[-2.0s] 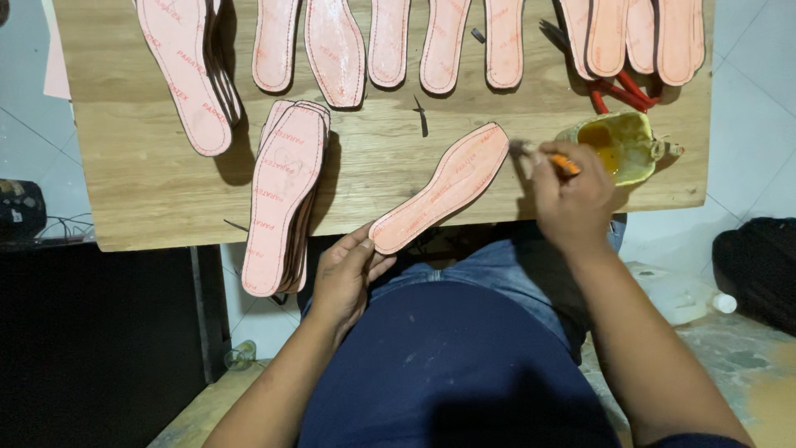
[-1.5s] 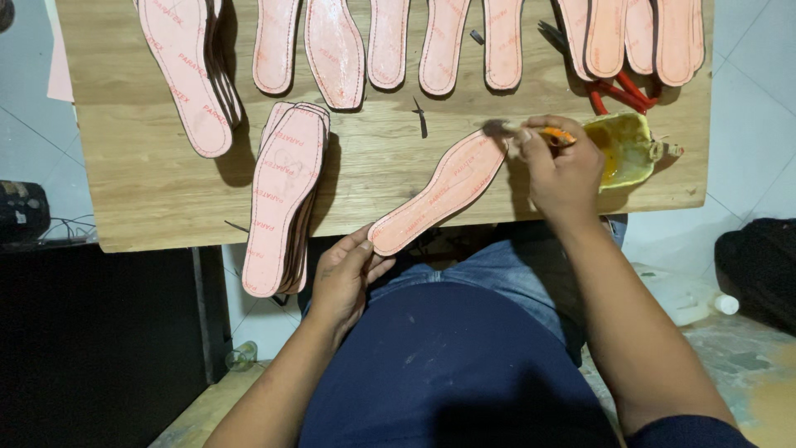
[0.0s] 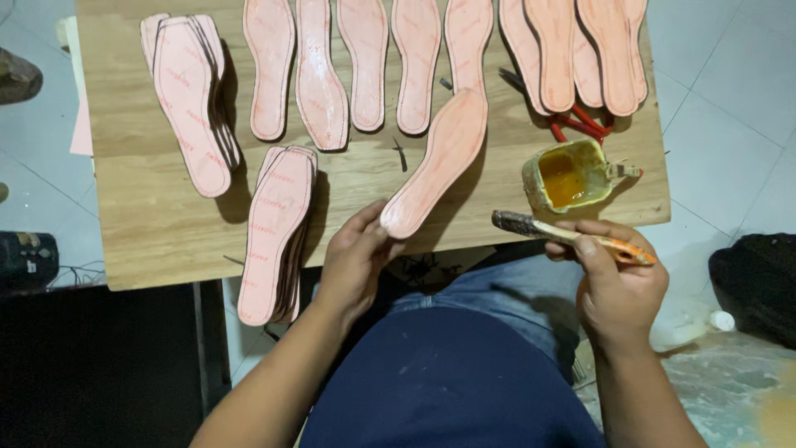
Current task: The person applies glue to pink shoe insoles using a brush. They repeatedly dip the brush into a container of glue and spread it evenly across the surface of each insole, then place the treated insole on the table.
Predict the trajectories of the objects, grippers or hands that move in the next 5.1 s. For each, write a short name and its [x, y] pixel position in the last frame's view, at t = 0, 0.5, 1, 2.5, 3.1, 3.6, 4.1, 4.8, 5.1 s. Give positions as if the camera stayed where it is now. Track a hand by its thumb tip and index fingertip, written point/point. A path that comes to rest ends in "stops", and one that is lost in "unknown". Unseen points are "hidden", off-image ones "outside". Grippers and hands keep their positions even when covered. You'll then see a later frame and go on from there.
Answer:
orange-handled glue brush: [572, 236] [596, 252] [593, 254] [524, 229] [572, 222] [614, 188] [625, 175] [550, 175] [489, 190]
pink insole: [438, 162] [491, 24] [504, 36] [503, 52] stops
stack of pink insoles: [276, 235] [276, 235] [276, 235] [286, 232] [354, 212] [464, 195] [455, 194] [445, 205] [441, 205]
pink insole: [272, 234] [272, 234] [272, 234] [287, 230] hidden hidden [449, 193] [442, 206] [438, 207]
left hand: [384, 228]/[388, 202] [487, 91]/[474, 59] [527, 99]/[524, 73] [296, 249]/[264, 220] [358, 253]/[313, 214] [449, 239]/[428, 173] [433, 228]/[415, 185] [401, 268]/[380, 219] [401, 268]/[381, 220]
right hand: [585, 239]/[585, 226] [609, 255]/[607, 242] [606, 259]/[603, 245] [535, 229]/[532, 216] [583, 223]/[583, 212] [611, 191]/[624, 179] [619, 187]/[629, 172] [530, 181]/[537, 166] [474, 190]/[481, 178]

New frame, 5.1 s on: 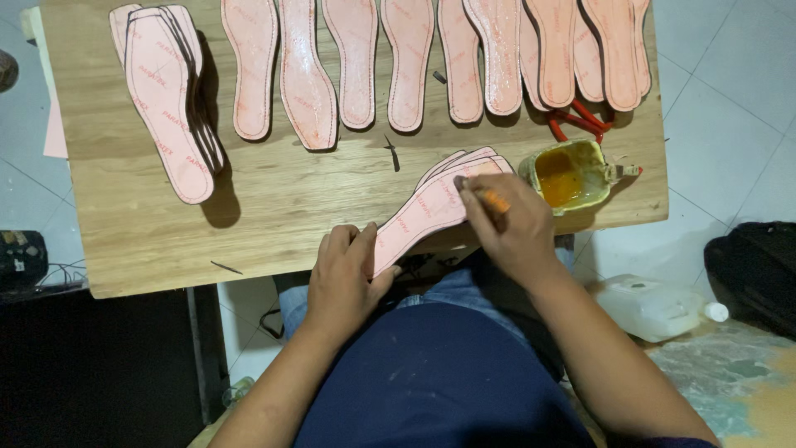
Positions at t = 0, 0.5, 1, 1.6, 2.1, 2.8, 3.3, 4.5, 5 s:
orange-handled glue brush: [485, 195] [548, 169] [614, 173] [595, 174] [604, 174] [641, 185] [620, 192] [506, 189] [532, 161]
stack of pink insoles: [435, 209] [436, 209] [442, 208] [428, 209] [428, 209] [428, 209] [457, 201] [430, 211] [424, 209]
pink insole: [433, 210] [433, 209] [437, 208] [427, 211] [427, 211] [427, 211] [454, 202] [433, 216] [431, 216]
left hand: [395, 275]/[373, 225] [396, 274]/[373, 225] [412, 280]/[374, 202] [542, 214]/[561, 125] [535, 216]/[547, 125] [536, 199]/[565, 140] [451, 219]/[446, 189] [364, 270]/[365, 243] [364, 268]/[365, 242]
right hand: [470, 195]/[477, 183] [523, 173]/[531, 167] [603, 173]/[614, 160] [575, 172]/[584, 175] [599, 162]/[604, 164] [668, 172]/[650, 167] [633, 197]/[630, 183] [483, 191]/[491, 183] [508, 164]/[517, 163]

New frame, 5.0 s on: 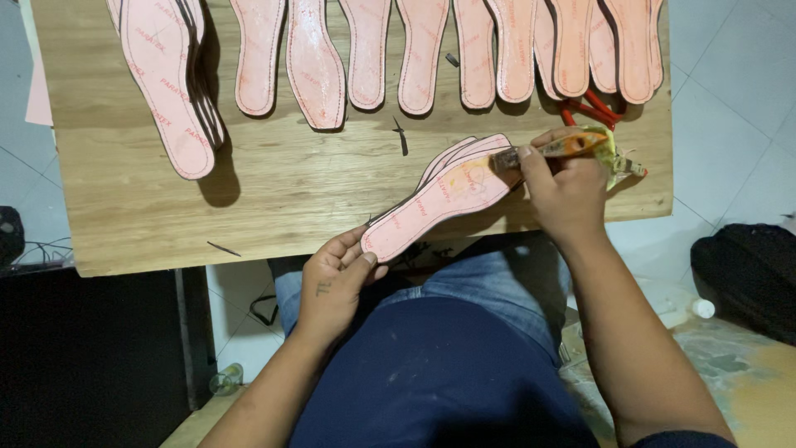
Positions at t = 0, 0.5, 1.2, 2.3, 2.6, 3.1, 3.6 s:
orange-handled glue brush: [547, 149] [504, 145] [492, 189] [428, 208] [439, 220] [422, 254] [583, 180]
stack of pink insoles: [435, 194] [431, 196] [442, 177] stops
pink insole: [439, 203] [437, 203] [450, 191] [457, 187] [458, 184] [457, 185] [452, 190]
left hand: [370, 253]/[371, 227] [370, 254]/[372, 228] [375, 245]/[380, 218] [377, 242]/[386, 218] [375, 243]/[388, 217] [358, 240]/[378, 216] [372, 245]/[376, 220]
right hand: [523, 151]/[532, 151] [481, 151]/[489, 145] [470, 193]/[480, 184] [408, 220]/[413, 209] [422, 228]/[422, 212] [415, 266]/[407, 246] [558, 174]/[570, 166]

